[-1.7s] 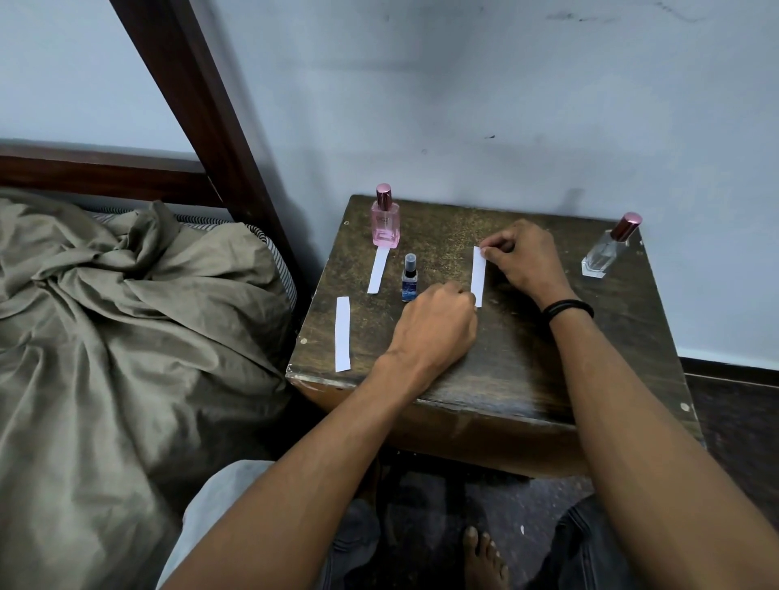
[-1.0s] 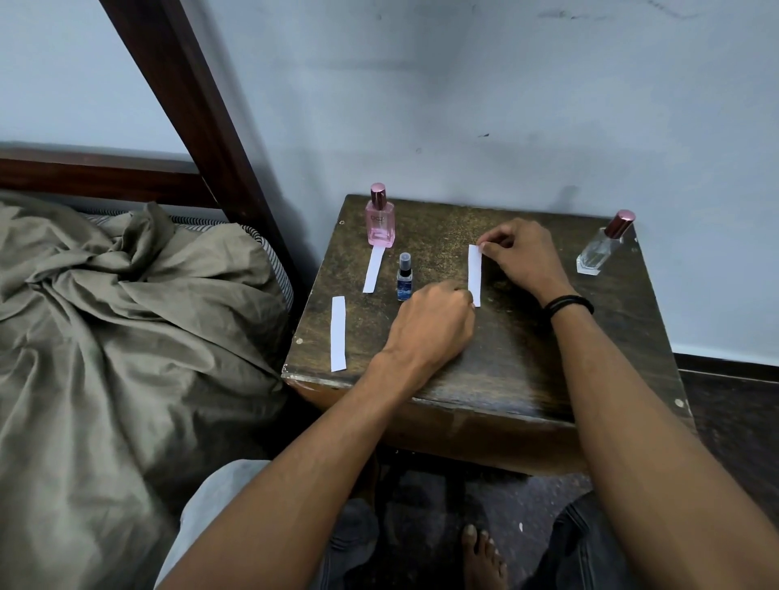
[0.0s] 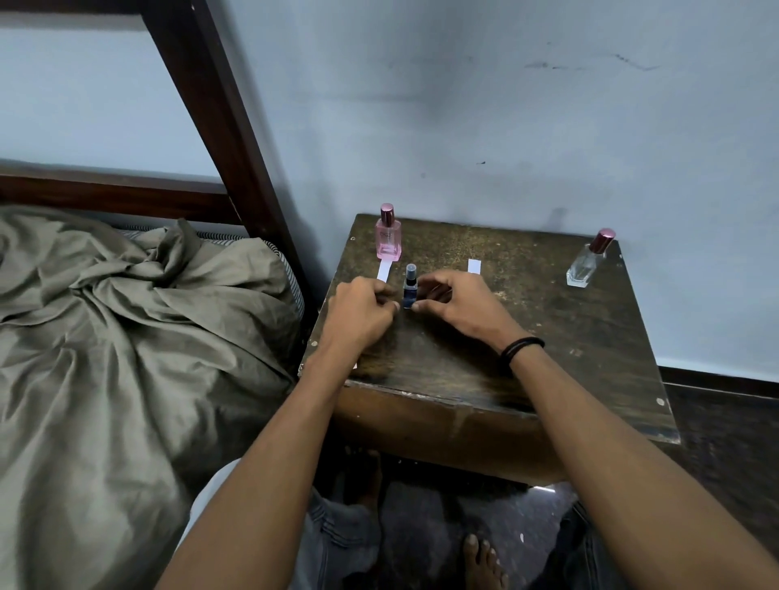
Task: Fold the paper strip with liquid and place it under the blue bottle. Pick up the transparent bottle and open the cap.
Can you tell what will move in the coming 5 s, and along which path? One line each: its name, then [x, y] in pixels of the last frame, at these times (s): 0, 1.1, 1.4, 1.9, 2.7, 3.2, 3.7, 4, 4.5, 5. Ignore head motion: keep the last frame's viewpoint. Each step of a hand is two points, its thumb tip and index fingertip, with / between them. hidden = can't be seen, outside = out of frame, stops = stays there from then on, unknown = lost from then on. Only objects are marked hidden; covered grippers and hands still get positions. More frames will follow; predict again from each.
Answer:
small blue spray bottle: [410, 288] [473, 248] stops
left hand: [396, 304]/[399, 294] [450, 279]/[470, 255] [445, 283]/[470, 253] [449, 285]/[471, 254] [447, 281]/[461, 253] [442, 288]/[451, 273] [436, 325]/[448, 317] [425, 333]/[443, 327] [330, 311]/[342, 295] [344, 318]/[348, 300]
right hand: [414, 308]/[413, 287] [470, 264]/[469, 248] [475, 261]/[474, 247] [478, 261]/[476, 247] [479, 272]/[481, 247] [489, 276]/[493, 266] [481, 313]/[474, 310] [479, 316]/[473, 312] [431, 322]/[425, 320] [341, 366]/[346, 340]

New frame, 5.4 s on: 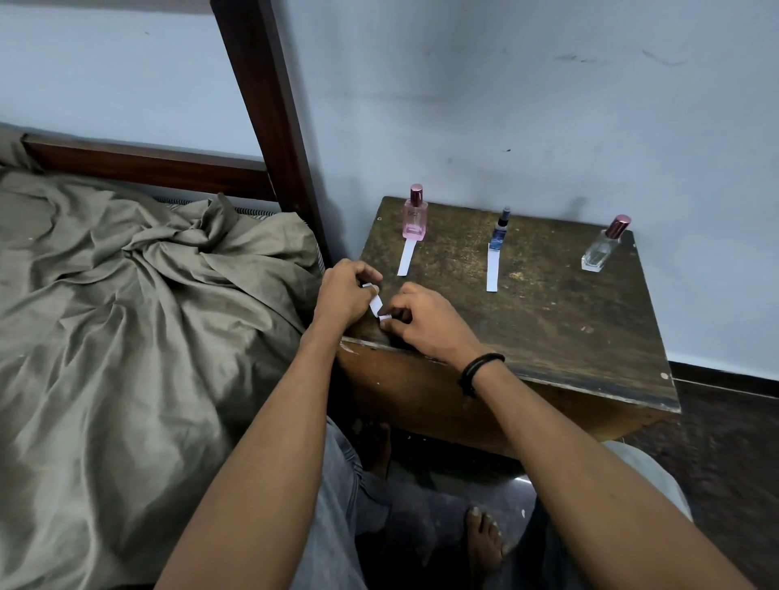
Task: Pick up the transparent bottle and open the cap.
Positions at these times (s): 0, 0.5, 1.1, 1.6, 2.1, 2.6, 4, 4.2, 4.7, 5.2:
white paper strip: [376, 304] [428, 294] [529, 308] [554, 311] [565, 315] stops
clear glass bottle: [600, 251] [600, 251] [600, 251] [600, 251] [600, 251] [600, 251] [596, 256] [596, 264] [572, 282] [571, 281]
metallic pink bottle cap: [617, 226] [617, 226] [617, 226] [617, 226] [617, 226] [617, 226] [612, 230] [609, 233] [574, 253] [567, 241]
left hand: [372, 290]/[379, 282] [402, 291]/[411, 273] [523, 289]/[523, 274] [538, 290]/[536, 277] [546, 284]/[547, 278] [546, 285]/[546, 276] [562, 265]/[561, 264] [584, 248]/[577, 241] [582, 260]/[580, 238] [572, 247]/[568, 229]
right hand: [382, 322]/[381, 314] [430, 319]/[421, 308] [532, 329]/[522, 313] [577, 338]/[576, 328] [578, 336]/[581, 329] [596, 299]/[606, 300] [582, 254]/[599, 245] [583, 262]/[599, 250] [558, 287]/[565, 272] [559, 291]/[569, 263]

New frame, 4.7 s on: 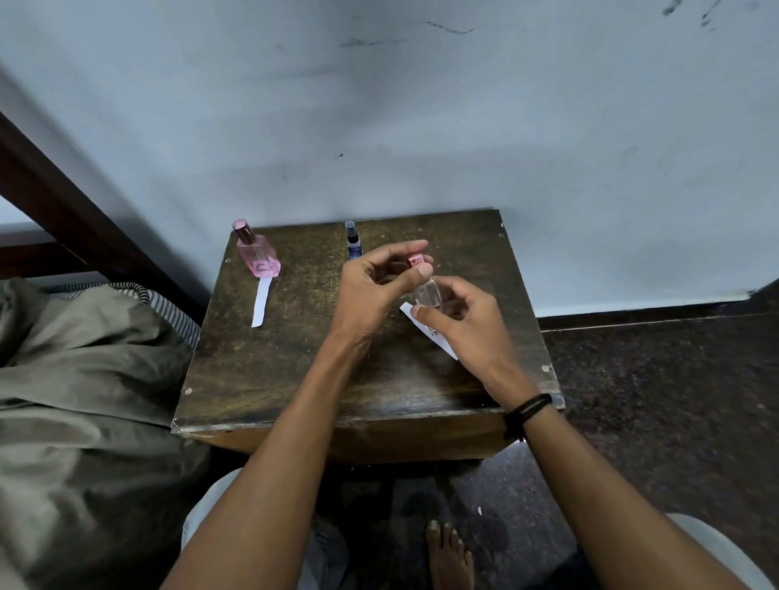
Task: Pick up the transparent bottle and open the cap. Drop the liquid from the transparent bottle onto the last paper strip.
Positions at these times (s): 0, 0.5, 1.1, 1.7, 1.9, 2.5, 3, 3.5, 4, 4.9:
white paper strip: [430, 332] [430, 332] [430, 332] [430, 332] [430, 332] [434, 335] [434, 335] [442, 333] [459, 313] [443, 310]
clear glass bottle: [428, 294] [426, 296] [450, 297] [456, 292] [459, 292] [465, 302] [484, 292] [494, 293] [487, 295] [466, 299]
metallic pink bottle cap: [417, 265] [405, 254] [384, 300] [387, 320] [394, 319] hidden hidden hidden hidden hidden
left hand: [426, 271]/[422, 245] [413, 259]/[407, 238] [394, 301]/[407, 284] [404, 325]/[408, 294] [416, 313]/[408, 294] [420, 312]/[417, 293] [419, 318]/[423, 299] [422, 309]/[423, 308] [413, 306]/[414, 296] [436, 316]/[432, 304]
right hand: [413, 306]/[421, 284] [413, 311]/[419, 275] [433, 291]/[440, 269] [439, 283]/[445, 254] [440, 283]/[448, 253] [445, 287]/[444, 254] [479, 256]/[464, 244] [488, 261]/[466, 248] [469, 269]/[464, 249] [454, 312]/[457, 284]

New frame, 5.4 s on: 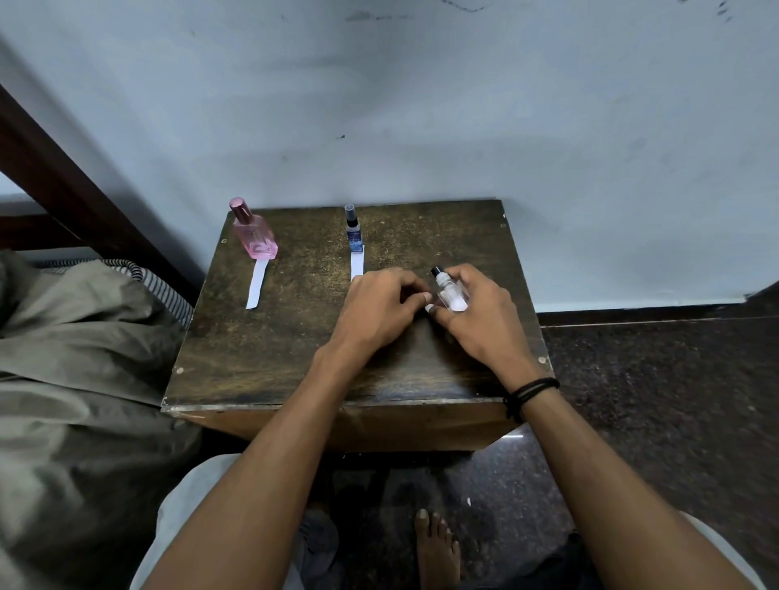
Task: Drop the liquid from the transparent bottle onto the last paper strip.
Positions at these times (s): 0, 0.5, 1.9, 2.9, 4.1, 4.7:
white paper strip: [431, 308] [430, 317] [429, 314] [421, 310] [412, 302] [411, 303]
clear glass bottle: [452, 292] [464, 293] [470, 305] [446, 304] [444, 324] [438, 328]
left hand: [426, 291]/[428, 289] [412, 282]/[418, 275] [405, 281]/[411, 276] [403, 275]/[409, 271] [395, 271]/[401, 264] [395, 272]/[399, 264]
right hand: [429, 305]/[441, 278] [447, 268]/[446, 249] [451, 276]/[441, 266] [431, 303]/[420, 283] [424, 323]/[425, 309] [421, 329]/[420, 309]

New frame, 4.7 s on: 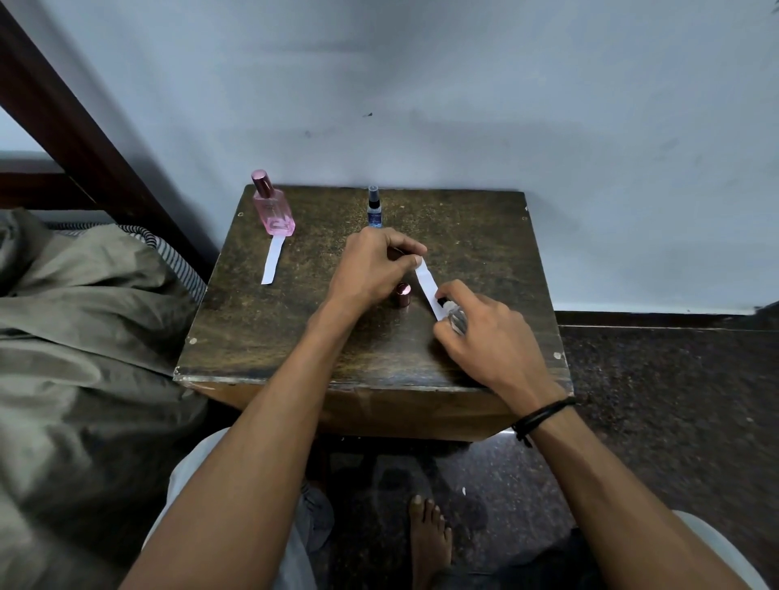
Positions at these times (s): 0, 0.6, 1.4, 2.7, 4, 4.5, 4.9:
clear glass bottle: [456, 316] [471, 320] [454, 309] [492, 276] [453, 310] stops
right hand: [440, 316]/[439, 297] [450, 321]/[447, 302] [440, 310]/[435, 285] [483, 267]/[488, 247] [437, 309]/[437, 293] [439, 317]/[437, 300] [435, 314]/[433, 294]

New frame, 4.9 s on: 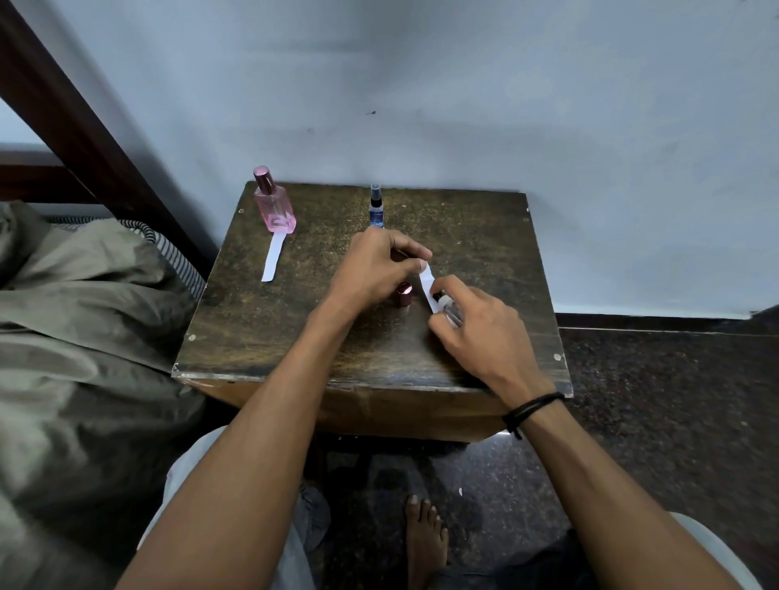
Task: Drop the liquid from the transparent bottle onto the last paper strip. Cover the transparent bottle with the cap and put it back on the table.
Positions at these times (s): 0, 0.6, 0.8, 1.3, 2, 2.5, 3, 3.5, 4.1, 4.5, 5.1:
clear glass bottle: [452, 310] [504, 290] [503, 290] [470, 297] [470, 307] [467, 312] [477, 297] [498, 297] [495, 288] [489, 287] [478, 286]
metallic pink bottle cap: [404, 294] [404, 294] [404, 294] [404, 294] [404, 294] [404, 294] [404, 294] [404, 294] [404, 294] [409, 283] [417, 265]
left hand: [419, 263]/[425, 256] [416, 262]/[425, 246] [418, 261]/[428, 247] [419, 261]/[426, 252] [419, 257]/[426, 246] [421, 260]/[426, 250] [421, 264]/[428, 254] [415, 265]/[423, 257] [414, 257]/[421, 250] [427, 295]/[427, 274] [418, 273]/[418, 258]
right hand: [435, 312]/[434, 292] [495, 264]/[497, 246] [494, 261]/[496, 250] [454, 298]/[451, 274] [453, 310]/[449, 287] [449, 316]/[448, 295] [471, 281]/[461, 265] [483, 272]/[474, 259] [482, 262]/[483, 248] [478, 261]/[476, 252] [465, 269]/[466, 267]

